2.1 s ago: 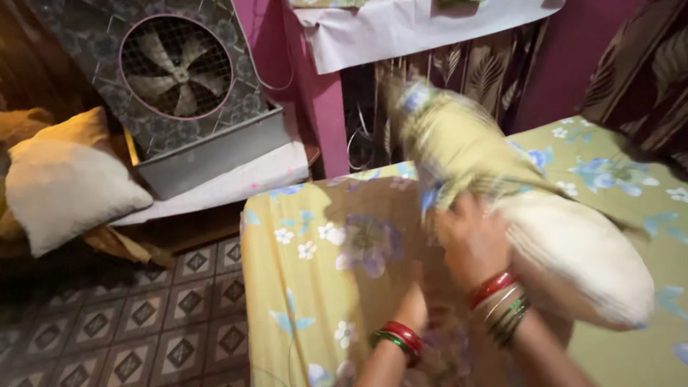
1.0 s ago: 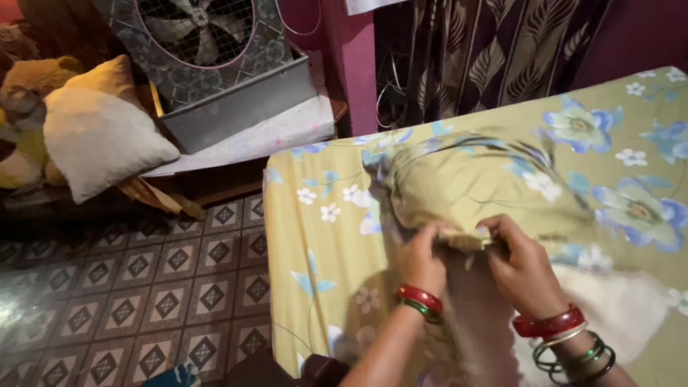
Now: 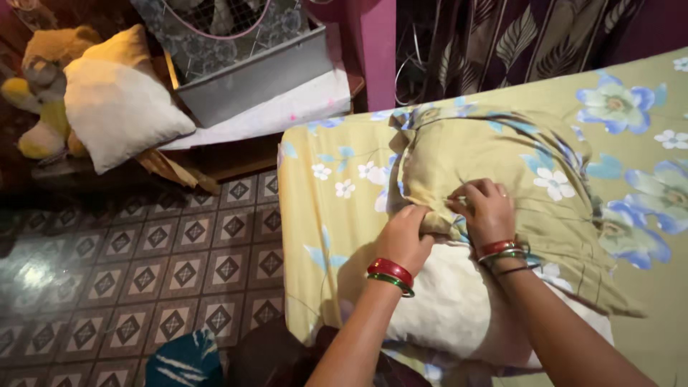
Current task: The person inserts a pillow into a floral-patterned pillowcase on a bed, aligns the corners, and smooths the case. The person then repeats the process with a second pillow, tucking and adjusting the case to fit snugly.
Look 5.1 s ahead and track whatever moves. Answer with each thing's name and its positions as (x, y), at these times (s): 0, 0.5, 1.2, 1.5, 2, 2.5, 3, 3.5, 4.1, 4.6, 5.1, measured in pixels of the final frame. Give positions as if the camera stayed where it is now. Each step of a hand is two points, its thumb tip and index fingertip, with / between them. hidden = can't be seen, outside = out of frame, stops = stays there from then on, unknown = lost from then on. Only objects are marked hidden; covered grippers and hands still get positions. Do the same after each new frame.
white pillow: (462, 290) (457, 300) (461, 298) (460, 300) (461, 303) (459, 302) (448, 285) stops
yellow-green floral pillowcase: (500, 183) (504, 189) (499, 195) (498, 193) (499, 201) (486, 196) (484, 184) (482, 190) (483, 186) stops
left hand: (427, 234)/(428, 209) (427, 230)/(437, 204) (439, 252)/(423, 226) (438, 263)/(420, 227) (431, 263)/(421, 231) (432, 266)/(422, 235) (410, 181)/(397, 161) (421, 180)/(410, 178) (418, 167)/(413, 166) (429, 172)/(418, 172) (402, 155)/(391, 142)
right hand: (451, 204)/(460, 196) (461, 213)/(464, 209) (437, 211)/(437, 203) (448, 210)/(446, 204) (431, 215)/(435, 205) (441, 191)/(438, 179) (446, 181)/(447, 170) (451, 181)/(453, 176) (448, 180)/(451, 172) (446, 180)/(448, 163) (443, 180)/(446, 174)

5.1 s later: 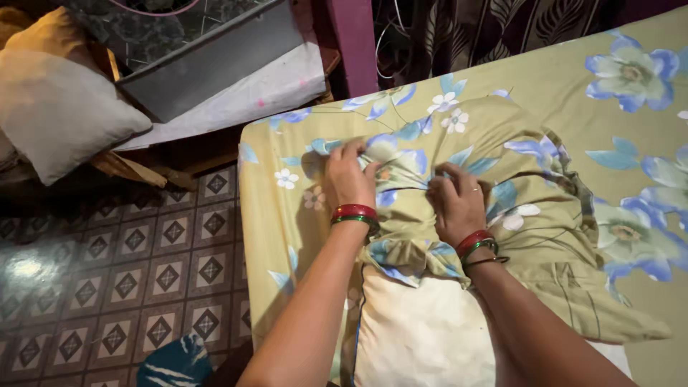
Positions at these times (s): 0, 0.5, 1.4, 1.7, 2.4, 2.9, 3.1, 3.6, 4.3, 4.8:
white pillow: (435, 322) (436, 321) (447, 297) (465, 294) (477, 316) (460, 347) (464, 350) (472, 374) (528, 314) (484, 240)
yellow-green floral pillowcase: (484, 199) (477, 198) (487, 179) (466, 189) (470, 187) (462, 222) (458, 221) (469, 237) (477, 202) (378, 149)
left hand: (381, 162)/(366, 147) (390, 170)/(376, 161) (444, 227)/(428, 158) (424, 217)/(421, 158) (413, 196)/(410, 174) (419, 262)/(411, 236) (410, 301)/(386, 262) (421, 328)/(420, 291) (487, 315)/(442, 226) (339, 252)/(339, 247)
right hand: (432, 192)/(434, 185) (433, 192)/(437, 198) (435, 181)/(440, 174) (484, 148)/(492, 128) (475, 196)/(489, 179) (498, 274)/(505, 238) (493, 314)/(489, 263) (513, 352)/(522, 307) (611, 240)/(619, 197) (354, 291)/(357, 245)

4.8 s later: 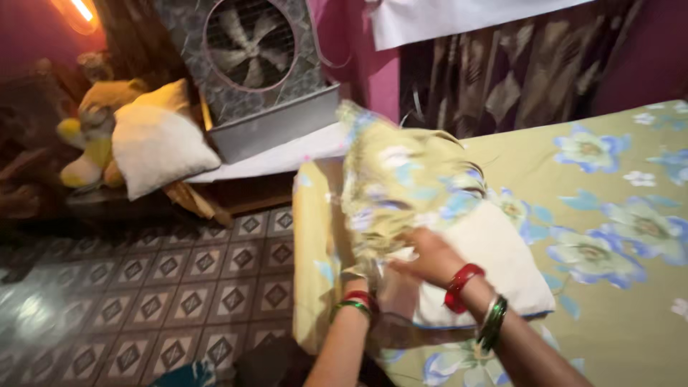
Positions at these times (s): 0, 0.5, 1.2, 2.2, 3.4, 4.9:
white pillow: (484, 253) (445, 278) (450, 291) (457, 285) (455, 293) (460, 319)
yellow-green floral pillowcase: (409, 183) (398, 196) (406, 199) (419, 200) (418, 203) (425, 215)
left hand: (367, 270)/(366, 270) (418, 285)/(405, 240) (408, 315)/(392, 278) (407, 276)/(386, 248) (445, 243)/(426, 217) (468, 269)/(478, 256)
right hand: (391, 264)/(394, 236) (431, 251)/(429, 235) (458, 236)/(457, 229) (480, 246)/(513, 225) (480, 243)/(476, 250) (490, 281)/(497, 257)

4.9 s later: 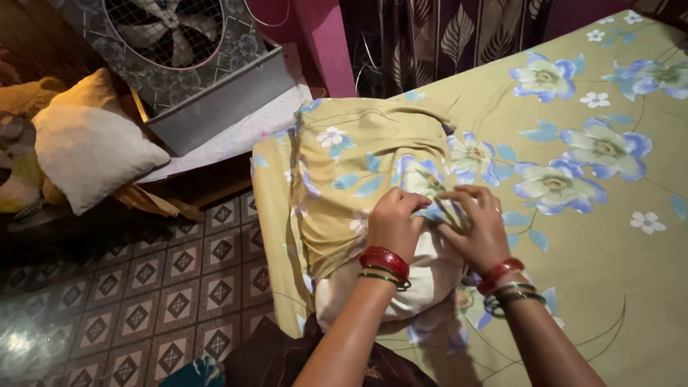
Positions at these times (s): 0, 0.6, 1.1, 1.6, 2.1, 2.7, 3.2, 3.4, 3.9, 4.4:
white pillow: (421, 269) (400, 276) (412, 251) (404, 277) (442, 259) (452, 226) (448, 243) (442, 250) (434, 263) (418, 216)
yellow-green floral pillowcase: (371, 172) (373, 170) (372, 161) (386, 177) (395, 173) (382, 165) (389, 180) (386, 184) (386, 190) (380, 174)
left hand: (420, 219)/(428, 203) (374, 235)/(380, 204) (350, 252)/(335, 218) (338, 278)/(333, 253) (341, 269)/(341, 266) (361, 267)/(348, 272) (348, 291)/(338, 297) (335, 291)/(310, 288) (339, 293)/(331, 297) (364, 296)/(352, 287)
right hand: (446, 225)/(449, 200) (416, 251)/(447, 190) (427, 203)/(455, 153) (398, 245)/(409, 194) (393, 315)/(365, 278) (384, 212)/(380, 194) (377, 278)/(379, 254) (363, 280)/(363, 251) (473, 256)/(466, 273) (445, 219)/(434, 224)

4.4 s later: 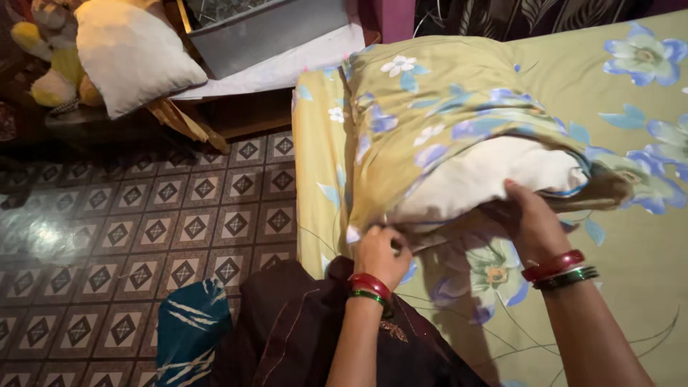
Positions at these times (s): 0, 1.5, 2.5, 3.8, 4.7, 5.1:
white pillow: (484, 177) (505, 209) hidden (468, 232) (503, 250) hidden
yellow-green floral pillowcase: (451, 124) (456, 141) (460, 163) (461, 170) (474, 184) (458, 171)
left hand: (405, 250)/(394, 239) (412, 236)/(397, 229) (417, 231)/(399, 223) (439, 220)/(437, 210) (449, 227)/(441, 233) (458, 185)/(429, 147)
right hand: (514, 186)/(496, 191) (474, 245)/(491, 226) (573, 200)/(594, 190) (492, 233)/(509, 179) (596, 210)/(578, 191) (448, 138)/(454, 107)

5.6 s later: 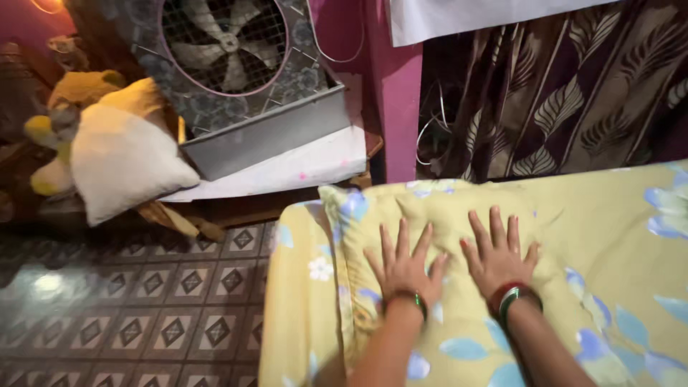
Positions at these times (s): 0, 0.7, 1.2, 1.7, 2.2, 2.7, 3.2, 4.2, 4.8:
yellow-green floral pillowcase: (457, 301) (457, 301) (457, 301) (457, 301) (457, 301) (457, 301) (457, 301) (472, 297) (488, 305)
left hand: (447, 254)/(431, 220) (409, 249)/(390, 219) (413, 261)/(395, 228) (455, 345)/(436, 302) (455, 337)/(433, 295) outside/(484, 373) outside/(476, 355) outside outside
right hand: (466, 240)/(474, 209) (439, 244)/(455, 213) (445, 251)/(459, 218) (470, 325)/(497, 282) (466, 313)/(491, 274) outside/(534, 357) (499, 379)/(520, 343) outside outside

